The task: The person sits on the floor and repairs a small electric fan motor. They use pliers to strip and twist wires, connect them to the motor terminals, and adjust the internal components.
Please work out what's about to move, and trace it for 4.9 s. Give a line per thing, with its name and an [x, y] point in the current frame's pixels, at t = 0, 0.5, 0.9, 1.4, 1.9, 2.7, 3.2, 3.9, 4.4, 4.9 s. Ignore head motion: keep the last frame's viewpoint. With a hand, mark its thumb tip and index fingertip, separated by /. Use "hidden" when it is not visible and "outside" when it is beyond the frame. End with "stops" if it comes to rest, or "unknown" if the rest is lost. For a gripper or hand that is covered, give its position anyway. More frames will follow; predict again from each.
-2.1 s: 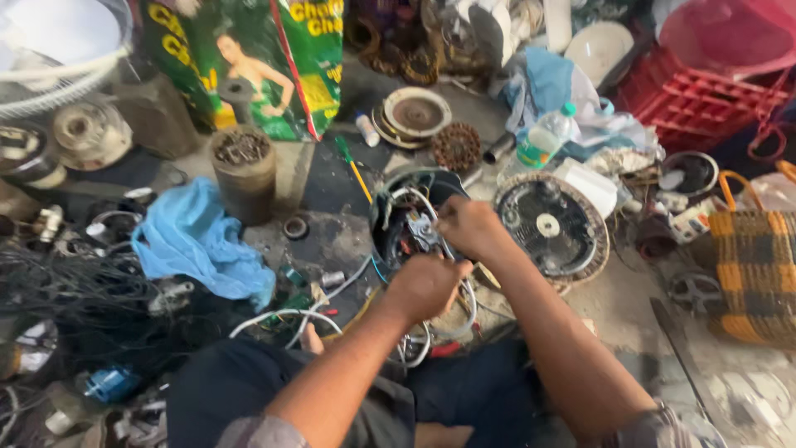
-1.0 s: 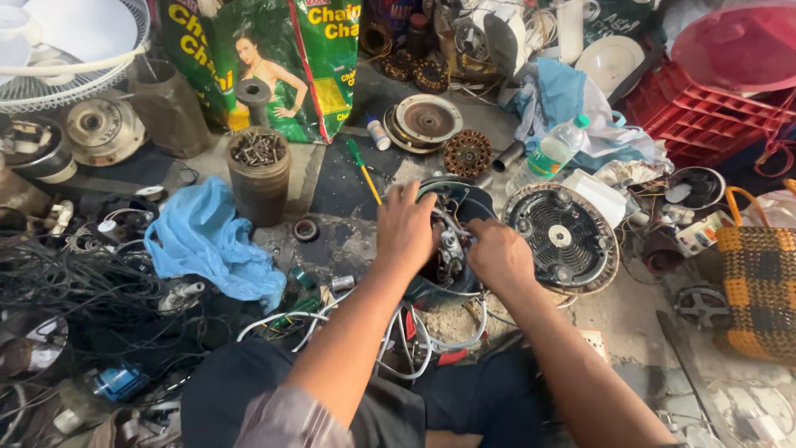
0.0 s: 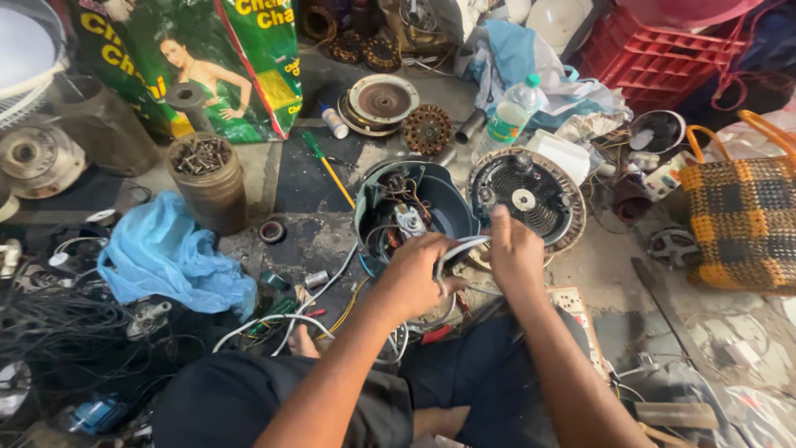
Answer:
white power cord: [460, 246] [456, 235] [444, 262] [451, 247] [449, 243] [447, 240] [440, 239] [449, 247] stops
left hand: [454, 273]/[456, 245] [426, 247]/[410, 240] [464, 277]/[470, 294] [438, 232]/[432, 218] [448, 241]/[445, 237] [431, 221]/[414, 198] [438, 228]/[416, 198] [440, 272]/[449, 259] [438, 273]/[448, 260] [446, 279]/[447, 266]
right hand: [500, 209]/[490, 235] [472, 237]/[470, 222] [479, 233]/[477, 232] [469, 248]/[469, 225] [459, 231]/[459, 220] [470, 230]/[453, 233] [457, 296]/[439, 302] [453, 274]/[450, 291] [463, 289]/[452, 304] [455, 277]/[448, 300]

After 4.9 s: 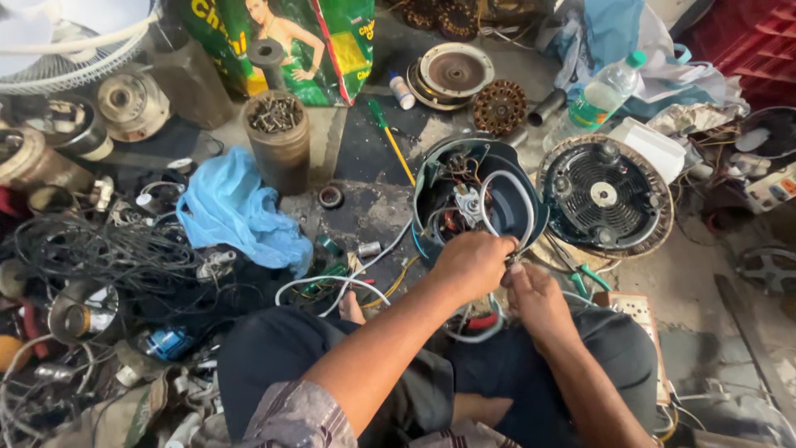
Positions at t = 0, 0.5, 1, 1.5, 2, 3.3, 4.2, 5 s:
white power cord: [512, 236] [512, 236] [513, 233] [492, 224] [454, 220] [536, 247] [519, 207] [515, 213]
left hand: [509, 265]/[511, 251] [507, 262]/[508, 249] [516, 256]/[517, 247] [421, 149]/[440, 151] [330, 230]/[341, 219] [518, 206]/[524, 187] [498, 210]/[500, 212] [505, 211]/[497, 211]
right hand: [517, 264]/[505, 286] [524, 273]/[510, 292] [519, 260]/[510, 282] [560, 341]/[551, 332] [432, 309]/[442, 302] [526, 292]/[539, 278] [501, 249]/[509, 232] [532, 196]/[546, 192]

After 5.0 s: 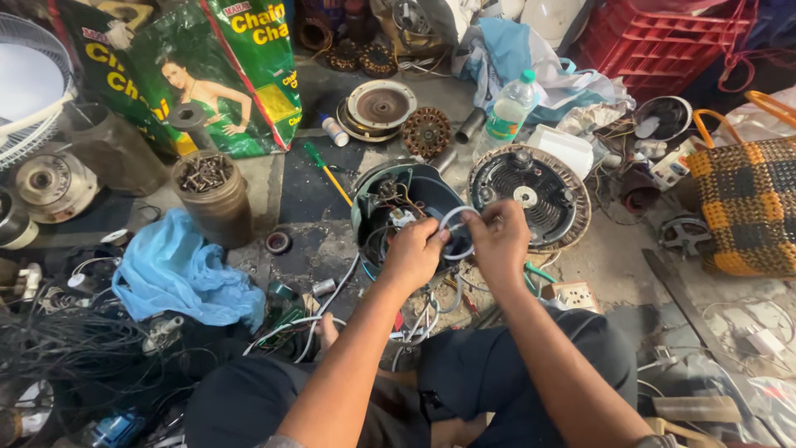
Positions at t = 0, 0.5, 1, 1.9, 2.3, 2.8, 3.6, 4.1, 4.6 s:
white power cord: [458, 231] [448, 230] [456, 222] [447, 227] [451, 216] [449, 217] [449, 227] [452, 230] [434, 217]
left hand: [448, 231]/[442, 232] [438, 223]/[435, 195] [477, 251]/[447, 229] [467, 259]/[437, 212] [463, 256]/[446, 235] [461, 252]/[450, 247] [477, 265]/[458, 262] [476, 271]/[459, 268] [477, 271]/[444, 253]
right hand: [470, 214]/[482, 208] [455, 239]/[466, 233] [480, 187]/[477, 198] [464, 190]/[449, 195] [459, 179]/[449, 191] [451, 170]/[446, 180] [445, 163]/[440, 170] [449, 160]/[444, 167] [437, 170]/[427, 179]

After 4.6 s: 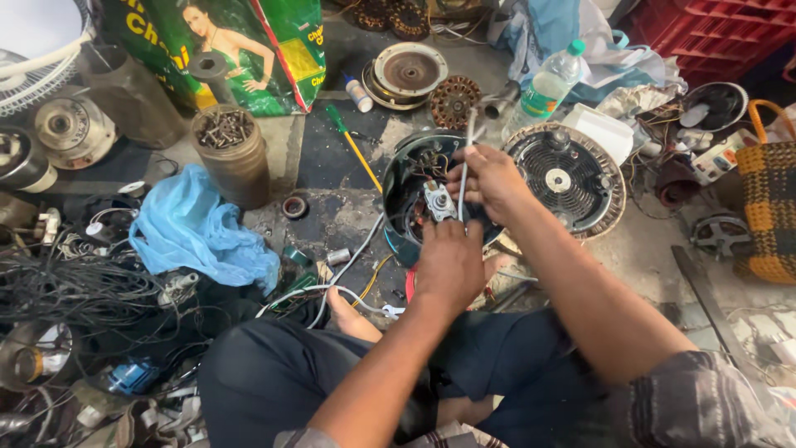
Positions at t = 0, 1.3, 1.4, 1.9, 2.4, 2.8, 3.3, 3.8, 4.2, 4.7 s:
dark teal motor housing with motor: [438, 197] [481, 205] [481, 199] [479, 207] [480, 201] [473, 192] stops
white power cord: [461, 199] [474, 243] [477, 238] [475, 249] [466, 256] [465, 226] [470, 222] [540, 229] [539, 230] [524, 214]
left hand: [502, 259]/[469, 237] [467, 254]/[450, 238] [468, 254]/[449, 239] [464, 257]/[449, 235] [475, 238]/[456, 214] [461, 229]/[440, 201] [482, 198]/[470, 183] [529, 222]/[550, 172] [527, 227]/[537, 216] [520, 213]/[522, 203]
right hand: [469, 150]/[458, 159] [485, 267]/[469, 278] [488, 270]/[474, 284] [484, 286]/[471, 299] [445, 331]/[452, 315] [504, 328]/[510, 310] [538, 285]/[532, 270] [548, 256]/[575, 216] [567, 224]/[561, 228] [542, 219]/[538, 212]

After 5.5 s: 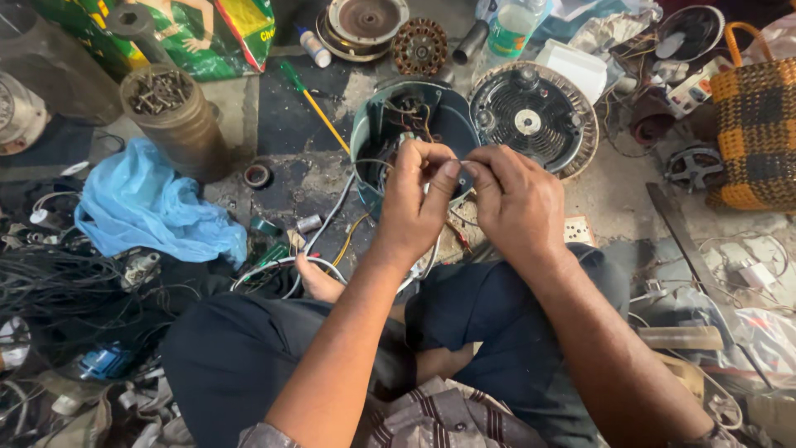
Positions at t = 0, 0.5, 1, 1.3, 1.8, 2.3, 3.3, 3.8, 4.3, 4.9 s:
white power cord: [455, 174] [439, 209] [436, 205] [426, 192] [429, 198] [435, 195] [442, 165] [453, 184] [431, 172] [444, 169]
green-handled long-nose pliers: [530, 207] [530, 207] [530, 207] [520, 208] [533, 210] [574, 199] [544, 244] [532, 291] [485, 302] [507, 312]
left hand: [454, 163]/[446, 160] [442, 192]/[438, 191] [406, 177]/[408, 179] [399, 191]/[404, 187] [406, 226]/[404, 218] [431, 219]/[441, 214] [446, 201]/[451, 188] [431, 192]/[443, 185] [407, 133]/[429, 149] [424, 101]/[435, 117]
right hand: [472, 166]/[471, 163] [564, 144]/[573, 150] [540, 248]/[528, 217] [526, 233]/[523, 203] [523, 227]/[524, 220] [536, 233]/[536, 221] [540, 287]/[532, 258] [522, 339]/[526, 325] [464, 311]/[466, 294] [477, 304]/[479, 287]

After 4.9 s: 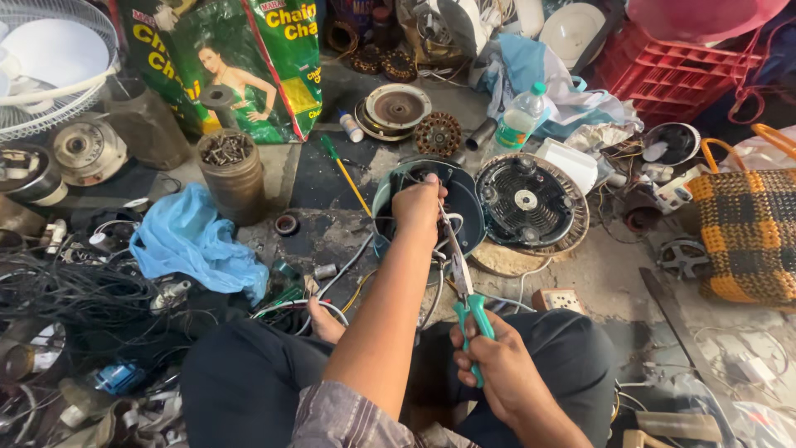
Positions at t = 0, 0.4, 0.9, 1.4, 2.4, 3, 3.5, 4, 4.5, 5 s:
dark teal motor housing with motor: [430, 214] [430, 214] [441, 205] [405, 257] [396, 259] stops
white power cord: [448, 230] [438, 232] [432, 223] [401, 203] [413, 192] [413, 198] [353, 228] [349, 229] [353, 234] [413, 213]
green-handled long-nose pliers: [469, 301] [455, 312] [483, 337] [499, 321] [465, 257] [465, 276] [457, 269] [447, 274] [435, 272] [454, 293]
left hand: [435, 176]/[444, 189] [414, 183]/[424, 202] [407, 135]/[417, 155] [393, 149]/[407, 167] [405, 155]/[421, 170] [411, 184]/[408, 198] [420, 184]/[414, 208] [427, 192]/[417, 200] [401, 179]/[405, 198] [400, 185]/[411, 204]
right hand: [469, 350]/[472, 334] [456, 362]/[455, 344] [482, 358]/[475, 345] [493, 367]/[493, 354] [473, 301]/[474, 266] [471, 315]/[460, 299] [462, 309]/[460, 282] [445, 317]/[439, 305] [436, 311]/[429, 301] [456, 334]/[449, 323]

